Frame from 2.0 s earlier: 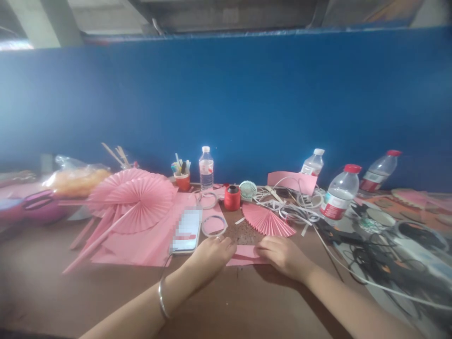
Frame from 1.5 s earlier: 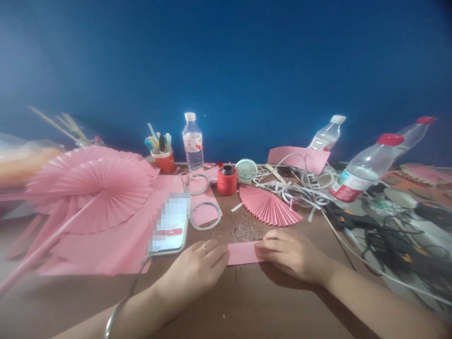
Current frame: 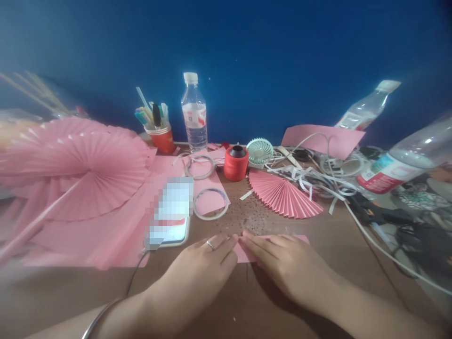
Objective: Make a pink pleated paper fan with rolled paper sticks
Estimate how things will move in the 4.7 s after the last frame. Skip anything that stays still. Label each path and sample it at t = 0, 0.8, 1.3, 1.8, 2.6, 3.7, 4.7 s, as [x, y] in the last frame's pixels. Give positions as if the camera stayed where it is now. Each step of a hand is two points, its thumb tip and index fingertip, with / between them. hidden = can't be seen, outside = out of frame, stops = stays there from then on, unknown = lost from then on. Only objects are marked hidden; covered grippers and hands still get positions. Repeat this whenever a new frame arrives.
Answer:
pink paper strip (rolled stick): [249, 250] [249, 247] [254, 250] [254, 252] [254, 253] [257, 254] [242, 257]
left hand: [221, 259]/[235, 251] [221, 249]/[230, 245] [224, 254]/[228, 259] [230, 260]/[231, 265] [226, 251]/[229, 257] [216, 266]/[226, 260] [214, 264]/[218, 273]
right hand: [263, 260]/[242, 241] [271, 251]/[263, 237] [284, 250]/[271, 247] [287, 261]/[273, 256] [286, 248]/[281, 244] [305, 262]/[300, 270] [255, 254]/[261, 265]

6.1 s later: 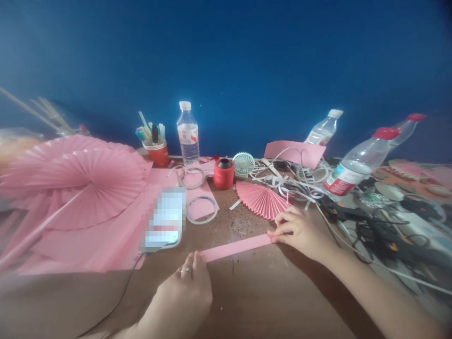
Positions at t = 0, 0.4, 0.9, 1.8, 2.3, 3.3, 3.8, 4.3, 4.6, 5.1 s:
pink paper strip (rolled stick): [236, 248] [237, 243] [234, 246] [235, 247] [235, 247] [234, 252] [235, 252] [234, 253] [242, 266] [225, 273]
left hand: [188, 277]/[203, 259] [218, 255]/[213, 261] [221, 248]/[224, 254] [212, 259]/[216, 262] [212, 259]/[221, 255] [212, 261]/[220, 255] [212, 252]/[211, 250] unknown
right hand: [272, 239]/[273, 239] [270, 226]/[265, 231] [245, 244]/[247, 250] [254, 248]/[253, 253] [259, 242]/[255, 247] [236, 246]/[239, 248] [263, 240]/[263, 244] [224, 248]/[225, 244] [237, 256]/[236, 255] [294, 246]/[283, 238]

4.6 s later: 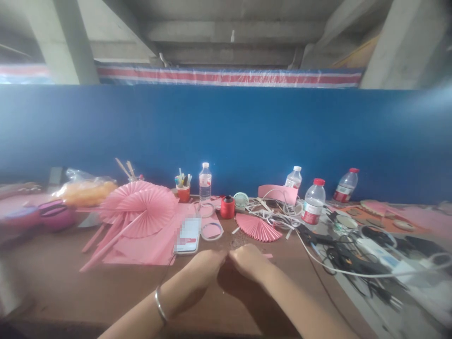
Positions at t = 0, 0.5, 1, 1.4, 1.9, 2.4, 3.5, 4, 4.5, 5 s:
pink paper strip (rolled stick): [239, 256] [227, 252] [261, 246] [237, 240] stops
thin white tape roll: [211, 231] [211, 231] [211, 231] [219, 229] [234, 229] [234, 235] [227, 237] [225, 235] [221, 231] [218, 235]
left hand: [223, 261]/[224, 265] [202, 262]/[203, 267] [196, 251]/[199, 253] [220, 236]/[224, 234] [232, 237]/[236, 235] [233, 240]/[235, 240] [224, 239]/[230, 241] [223, 242]/[229, 247] [220, 234]/[224, 240] [221, 245]/[224, 249]
right hand: [237, 259]/[237, 261] [265, 240]/[262, 240] [254, 250]/[254, 255] [237, 236]/[233, 235] [238, 230]/[238, 227] [239, 231]/[240, 234] [231, 238]/[230, 238] [233, 239]/[230, 235] [240, 235]/[240, 239] [263, 221]/[260, 213]

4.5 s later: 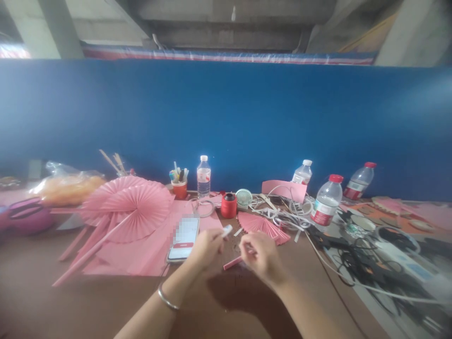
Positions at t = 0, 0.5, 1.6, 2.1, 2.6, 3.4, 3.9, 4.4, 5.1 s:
small pink pleated paper fan segment: [263, 228] [263, 228] [253, 227] [244, 222] [225, 214] [232, 222] [229, 224] [233, 229] [234, 229]
left hand: [221, 240]/[226, 247] [221, 250]/[225, 254] [221, 222]/[224, 226] [236, 236]/[237, 236] [221, 220]/[219, 217] [236, 227]/[234, 217] [226, 222]/[221, 224] [235, 229]/[228, 230] [235, 230]/[228, 230]
right hand: [245, 243]/[245, 249] [269, 222]/[266, 214] [263, 214]/[256, 211] [246, 254]/[243, 262] [268, 223]/[280, 214] [235, 230]/[246, 225] [238, 229]/[236, 230] [237, 230]/[245, 228] [240, 229]/[241, 230]

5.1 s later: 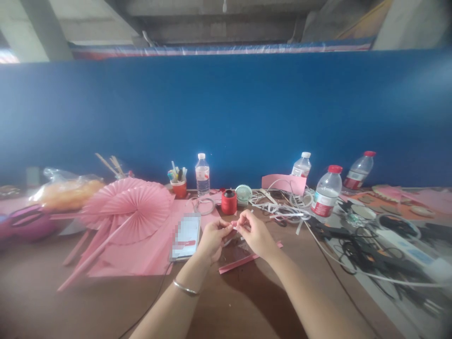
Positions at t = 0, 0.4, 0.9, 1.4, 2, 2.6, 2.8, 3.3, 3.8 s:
small pink pleated paper fan segment: [234, 225] [234, 225] [237, 225] [232, 228] [233, 229] [219, 221] stops
left hand: [235, 226]/[228, 227] [236, 227]/[229, 228] [239, 229]/[233, 228] [228, 226]/[227, 226] [228, 225]/[226, 225] [207, 210]/[205, 213] [204, 209]/[202, 212] [206, 210]/[204, 213] [207, 212]/[204, 214]
right hand: [240, 225]/[241, 226] [241, 226]/[242, 227] [240, 226]/[244, 227] [234, 230]/[239, 235] [232, 230]/[242, 247] [231, 232]/[237, 247] [228, 235]/[232, 246] [236, 226]/[241, 240] [236, 226]/[242, 240]

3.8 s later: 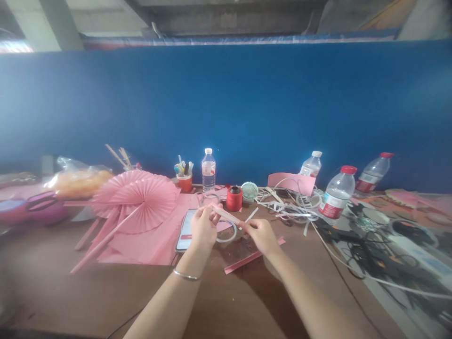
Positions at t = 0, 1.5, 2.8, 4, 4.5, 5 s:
small pink pleated paper fan segment: [226, 215] [241, 215] [224, 207] [216, 207] stops
left hand: [213, 206]/[210, 208] [240, 217]/[239, 216] [223, 209]/[224, 207] unknown
right hand: [241, 222]/[247, 236] [249, 217]/[241, 217] [230, 208]/[229, 212] [237, 213]/[232, 207] [234, 213]/[232, 204] [236, 209]/[235, 210]

